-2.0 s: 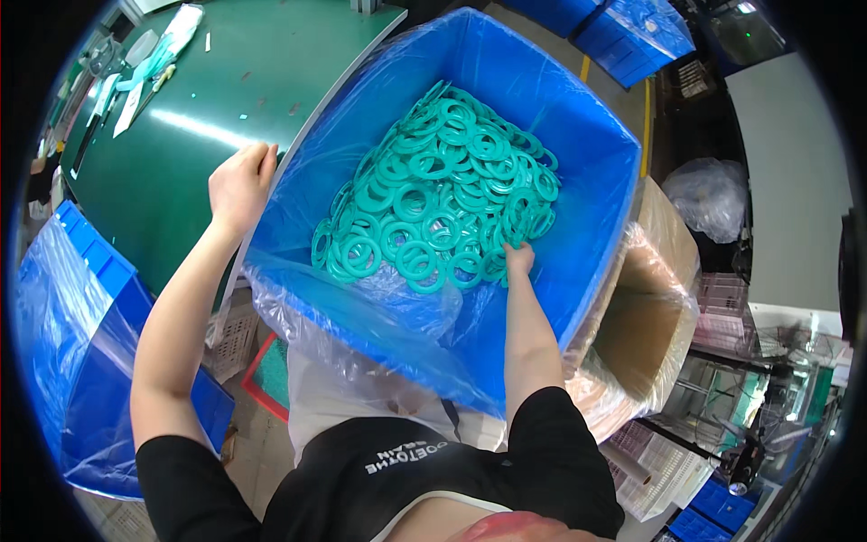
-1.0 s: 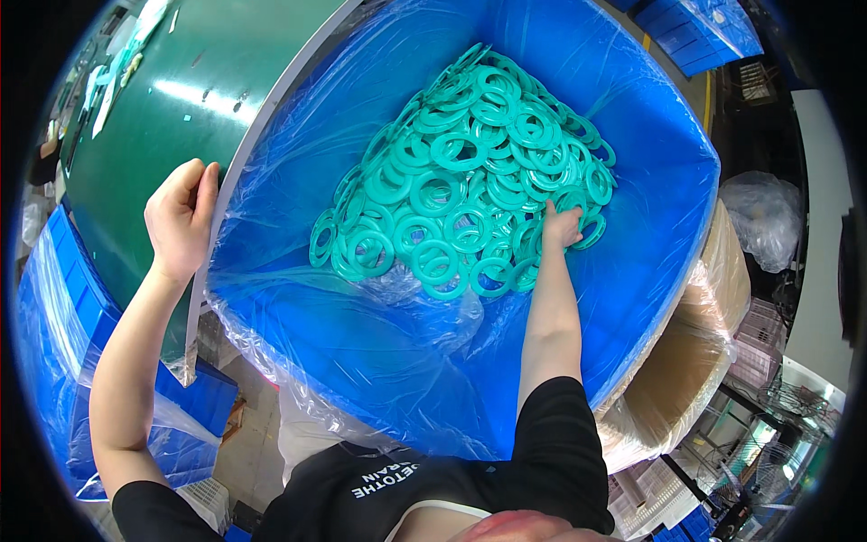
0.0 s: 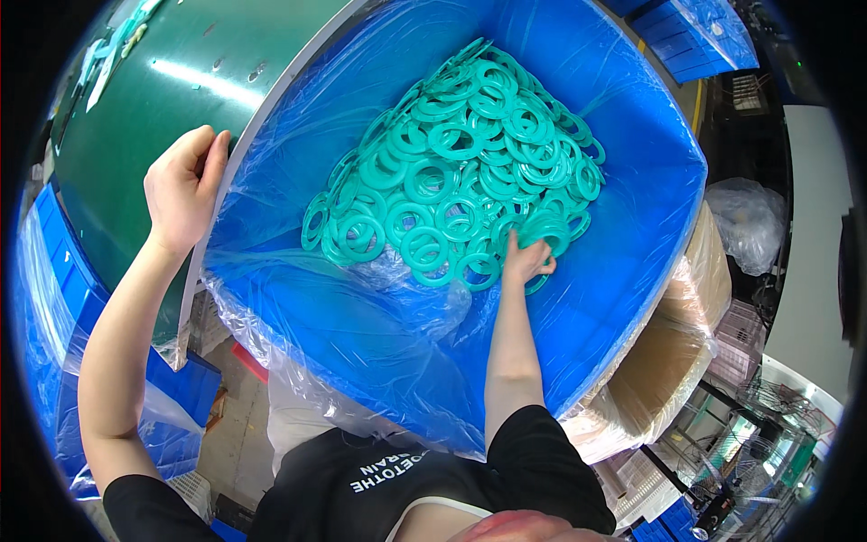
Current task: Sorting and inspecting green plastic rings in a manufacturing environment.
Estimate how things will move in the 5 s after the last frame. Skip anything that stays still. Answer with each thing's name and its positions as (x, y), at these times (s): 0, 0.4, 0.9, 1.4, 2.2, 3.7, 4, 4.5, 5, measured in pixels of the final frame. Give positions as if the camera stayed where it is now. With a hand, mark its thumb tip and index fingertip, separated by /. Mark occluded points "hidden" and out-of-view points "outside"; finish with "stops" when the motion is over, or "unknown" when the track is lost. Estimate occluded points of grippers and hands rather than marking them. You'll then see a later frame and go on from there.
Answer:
stack of green plastic rings: (542, 234) (520, 230) (533, 253) (506, 243) (449, 427) (442, 461) (455, 455) (466, 454) (549, 453)
green plastic ring: hidden hidden hidden hidden hidden (419, 456) (431, 441) (441, 441) (629, 460)
left hand: (223, 135)/(203, 160) (226, 135)/(207, 157) (239, 132)/(226, 149) (249, 121)/(240, 130) (408, 391)/(390, 410) (386, 441)/(409, 450) (386, 459)/(409, 453) (397, 446)/(407, 438) (423, 444)/(436, 450)
right hand: (510, 232)/(532, 236) (490, 244)/(514, 233) (510, 261)/(533, 256) (531, 253)/(524, 246) (397, 448)/(431, 431) (462, 461)/(471, 426) (468, 448)/(482, 425) (459, 463)/(483, 441) (535, 464)/(540, 453)

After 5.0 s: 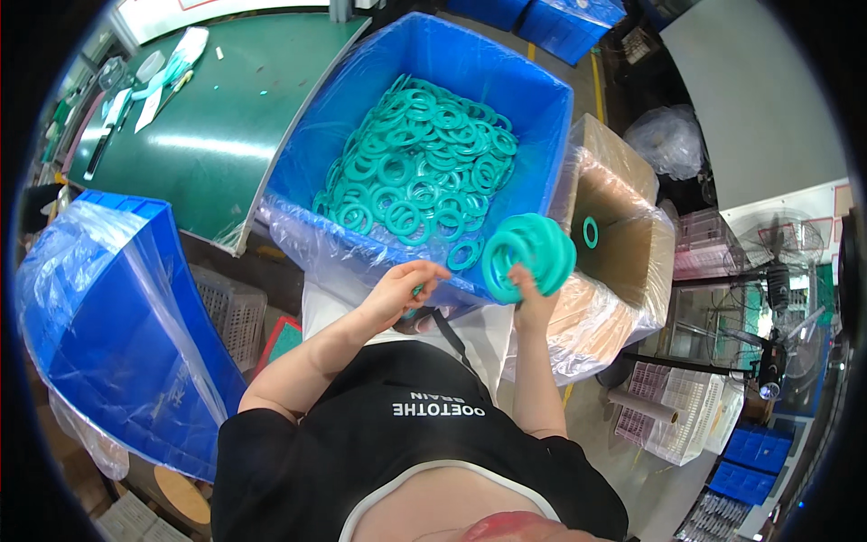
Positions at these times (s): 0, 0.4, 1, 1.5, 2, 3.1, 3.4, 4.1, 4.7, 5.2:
stack of green plastic rings: (530, 257) (475, 266) (474, 264) (466, 276) (575, 265) (457, 287) (459, 285) (460, 290) (541, 259) (583, 258)
green plastic ring: hidden (447, 288) (457, 268) (443, 295) (617, 244) hidden hidden hidden hidden hidden
green plastic ring: hidden hidden hidden hidden hidden (451, 295) (448, 290) (446, 303) (592, 240) hidden
left hand: (431, 270)/(443, 279) (428, 263)/(436, 276) (416, 261)/(437, 273) (429, 276)/(427, 281) (411, 243)/(421, 246) (442, 281)/(431, 265) (436, 276)/(425, 268) (431, 273)/(422, 271) (431, 260)/(439, 267) (425, 270)/(435, 277)
right hand: (524, 269)/(527, 267) (452, 294)/(459, 279) (480, 270)/(486, 255) (470, 287)/(471, 269) (605, 271)/(593, 265) (466, 283)/(459, 278) (468, 285)/(464, 274) (467, 289)/(465, 281) (549, 264)/(551, 267) (569, 267)/(571, 264)

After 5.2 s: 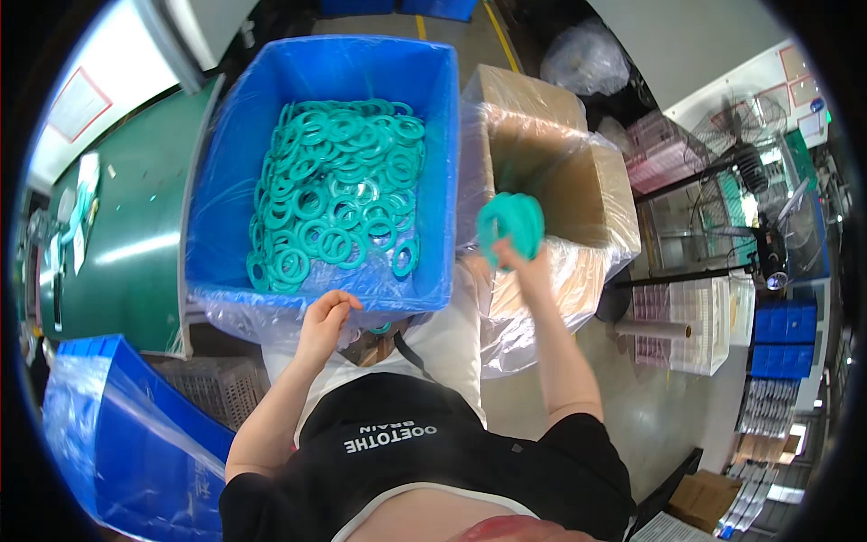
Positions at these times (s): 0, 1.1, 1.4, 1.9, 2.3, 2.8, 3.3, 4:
stack of green plastic rings: (511, 228) (509, 262) (497, 244) (513, 216) (510, 233) (512, 221) (508, 178) (381, 321)
left hand: (347, 307)/(359, 310) (417, 300)/(386, 276) (412, 307)/(379, 277) (419, 298)/(389, 269) (423, 295)/(394, 266) (433, 291)/(404, 258) (432, 199)/(442, 198) (341, 312)/(329, 309)
right hand: (497, 245)/(501, 238) (505, 270)/(506, 267) (489, 250)/(498, 243) (518, 224)/(517, 219) (510, 241)/(509, 239) (514, 232)/(519, 227) (521, 185)/(519, 179) (389, 325)/(389, 316)

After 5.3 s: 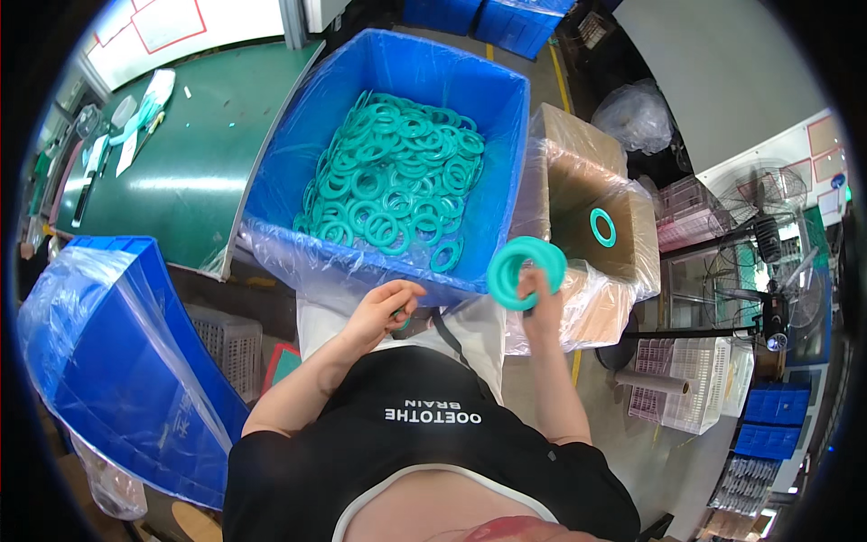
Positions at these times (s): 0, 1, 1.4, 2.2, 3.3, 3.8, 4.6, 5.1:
stack of green plastic rings: (527, 272) (445, 296) (440, 301) (522, 271) (477, 282) (465, 279) (477, 287) (528, 260)
green plastic ring: hidden (430, 302) (425, 304) (606, 230) hidden hidden hidden hidden
green plastic ring: hidden hidden hidden hidden (437, 272) (438, 272) (441, 282) (579, 212)
left hand: (409, 289)/(422, 292) (398, 296)/(416, 301) (397, 290)/(405, 300) (393, 272)/(389, 291) (411, 287)/(420, 289) (422, 294)/(433, 294) (422, 303)/(434, 302) (425, 304)/(439, 310)
right hand: (533, 270)/(530, 268) (453, 297)/(455, 296) (448, 301)/(449, 301) (566, 262)/(541, 265) (482, 285)/(480, 286) (464, 281)/(465, 279) (457, 305)/(462, 298) (560, 254)/(537, 254)

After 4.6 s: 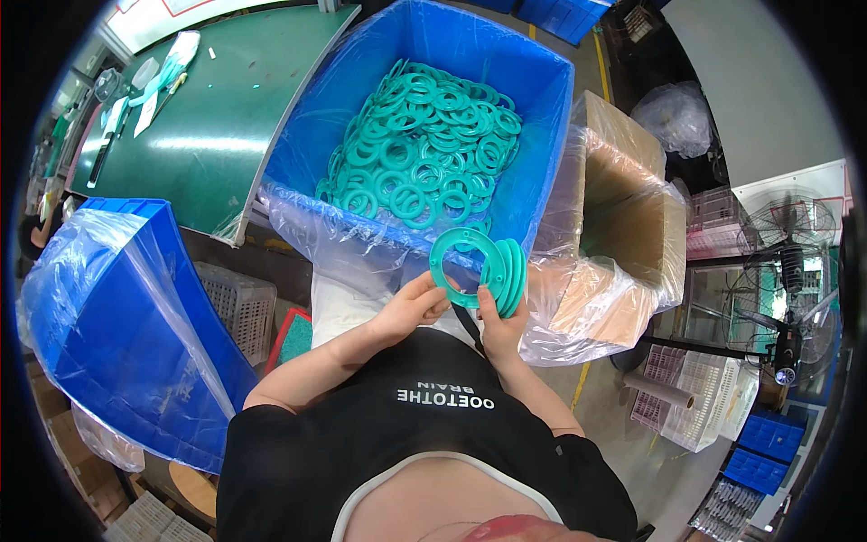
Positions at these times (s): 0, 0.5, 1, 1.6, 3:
stack of green plastic rings: (503, 276) (558, 253) (502, 267) (486, 272) (572, 261)
green plastic ring: (466, 267) (617, 211) hidden hidden hidden
green plastic ring: hidden hidden (464, 268) (468, 256) (620, 225)
left hand: (444, 287)/(456, 287) (447, 289)/(461, 296) (438, 262)/(452, 278) (443, 274)/(458, 277) (436, 268)/(453, 277)
right hand: (480, 293)/(486, 285) (592, 251)/(568, 248) (485, 289)/(489, 287) (493, 272)/(483, 275) (598, 264)/(584, 254)

